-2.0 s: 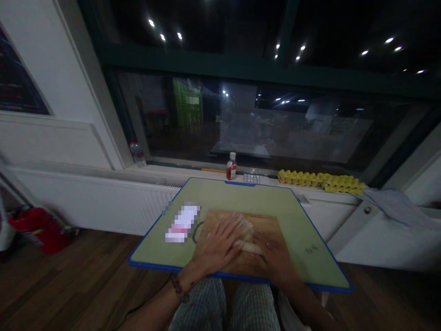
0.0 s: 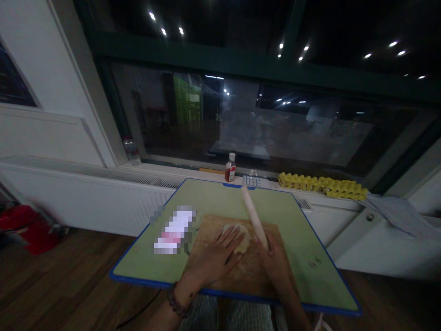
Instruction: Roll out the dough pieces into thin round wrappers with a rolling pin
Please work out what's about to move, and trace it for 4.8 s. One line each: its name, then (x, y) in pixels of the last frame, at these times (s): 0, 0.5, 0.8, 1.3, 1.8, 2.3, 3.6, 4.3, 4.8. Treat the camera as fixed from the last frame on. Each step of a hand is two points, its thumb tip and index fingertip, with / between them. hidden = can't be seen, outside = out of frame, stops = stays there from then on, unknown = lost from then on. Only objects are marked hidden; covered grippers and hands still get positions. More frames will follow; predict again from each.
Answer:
wooden rolling pin: (254, 218) (244, 232) (239, 241) (241, 238) (242, 245) (241, 235) (241, 247) (243, 245) (239, 237)
left hand: (241, 257)/(246, 237) (232, 260)/(247, 250) (228, 220)/(232, 212) (228, 217)/(229, 216) (232, 233)/(232, 222) (231, 215)/(231, 209) (234, 238)/(239, 224) (227, 250)/(235, 239) (221, 234)/(228, 228)
right hand: (256, 239)/(255, 232) (259, 245)/(254, 234) (251, 249)/(250, 237) (261, 226)/(255, 225) (262, 239)/(255, 228) (255, 222)/(253, 213) (259, 240)/(251, 228) (268, 239)/(263, 231) (260, 227)/(255, 222)

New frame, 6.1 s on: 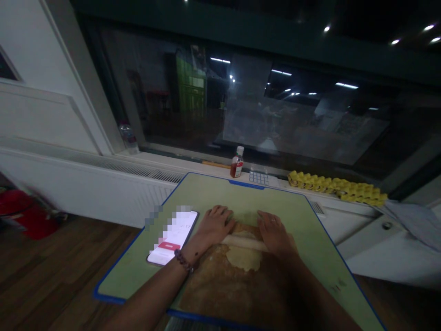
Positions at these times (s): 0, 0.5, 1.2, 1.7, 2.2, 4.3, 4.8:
wooden rolling pin: (245, 243) (245, 242) (245, 249) (244, 262) (236, 279) (287, 231) (281, 232)
left hand: (234, 220)/(233, 213) (233, 222)/(233, 217) (232, 232)/(234, 221) (229, 251)/(235, 234) (226, 286)/(233, 257) (255, 256)/(251, 233) (250, 250)/(248, 235)
right hand: (264, 226)/(257, 219) (264, 228)/(259, 223) (268, 240)/(258, 226) (268, 259)/(261, 239) (265, 297)/(263, 268) (289, 263)/(283, 246) unknown

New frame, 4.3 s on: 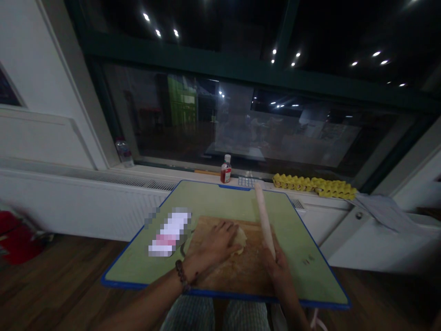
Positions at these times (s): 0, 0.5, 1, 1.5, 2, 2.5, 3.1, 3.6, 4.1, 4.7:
wooden rolling pin: (264, 220) (259, 221) (255, 223) (250, 224) (238, 245) (232, 241) (232, 248) (232, 253) (228, 251) (232, 245)
flattened dough piece: (234, 239) (230, 242) (231, 240) (226, 250) stops
left hand: (240, 246)/(238, 228) (236, 241)/(234, 229) (228, 232)/(226, 220) (218, 223)/(214, 209) (228, 227)/(226, 219) (224, 226)/(226, 218) (224, 236)/(228, 221) (226, 248)/(231, 229) (232, 247)/(229, 222) (231, 231)/(226, 214)

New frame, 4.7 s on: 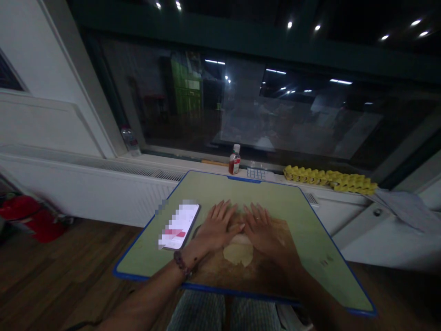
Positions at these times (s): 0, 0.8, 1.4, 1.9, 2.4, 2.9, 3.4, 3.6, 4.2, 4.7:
wooden rolling pin: (243, 239) (245, 234) (246, 239) (245, 248) (246, 249) (245, 240) (244, 239) (243, 238) (244, 241) (244, 253)
left hand: (243, 226)/(236, 207) (232, 216)/(227, 203) (230, 212)/(227, 200) (235, 232)/(239, 216) (234, 234)/(240, 218) (231, 221)/(234, 206) (229, 224)/(235, 209) (227, 219)/(230, 204) (230, 222)/(230, 205) (233, 235)/(236, 217)

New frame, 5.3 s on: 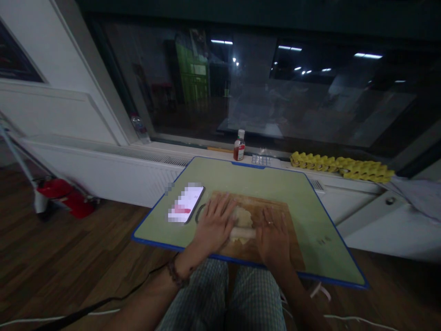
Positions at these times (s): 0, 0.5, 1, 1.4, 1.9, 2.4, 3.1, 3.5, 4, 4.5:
wooden rolling pin: (243, 234) (243, 243) (242, 239) (241, 235) (261, 200) (273, 194) (270, 195) (270, 195) (263, 196) (249, 221)
flattened dough piece: (240, 225) (240, 225) (240, 225) (240, 225) (240, 225) (239, 226) (236, 226) (240, 212) (240, 225) (240, 225)
left hand: (232, 217)/(236, 200) (228, 229)/(233, 211) (228, 227)/(234, 208) (232, 220)/(233, 203) (221, 219)/(220, 202) (241, 230)/(235, 206) (235, 214)/(234, 210) (234, 210)/(227, 190) (230, 208)/(227, 195) (248, 199)/(248, 189)
right hand: (259, 224)/(259, 211) (263, 240)/(265, 217) (261, 239)/(263, 217) (256, 228)/(255, 214) (275, 225)/(273, 217) (270, 214)/(270, 208) (268, 216)/(268, 209) (268, 216)/(267, 210) (264, 218)/(263, 207) (259, 231)/(253, 217)

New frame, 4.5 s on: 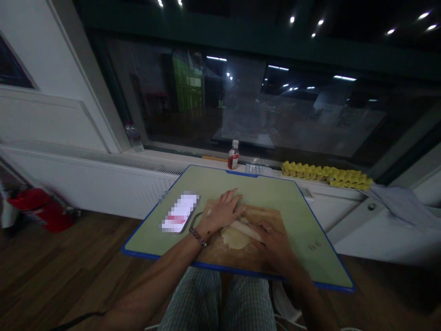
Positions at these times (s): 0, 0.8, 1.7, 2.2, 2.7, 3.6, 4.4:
left hand: (243, 206)/(242, 196) (239, 204)/(244, 195) (238, 210)/(241, 198) (232, 227)/(243, 212) (236, 222)/(241, 207) (232, 226)/(238, 209) (231, 227)/(235, 211)
right hand: (254, 239)/(248, 225) (244, 210)/(243, 201) (246, 219)/(242, 207) (235, 234)/(237, 219) (238, 231)/(237, 215) (235, 232)/(235, 215) (233, 244)/(232, 225)

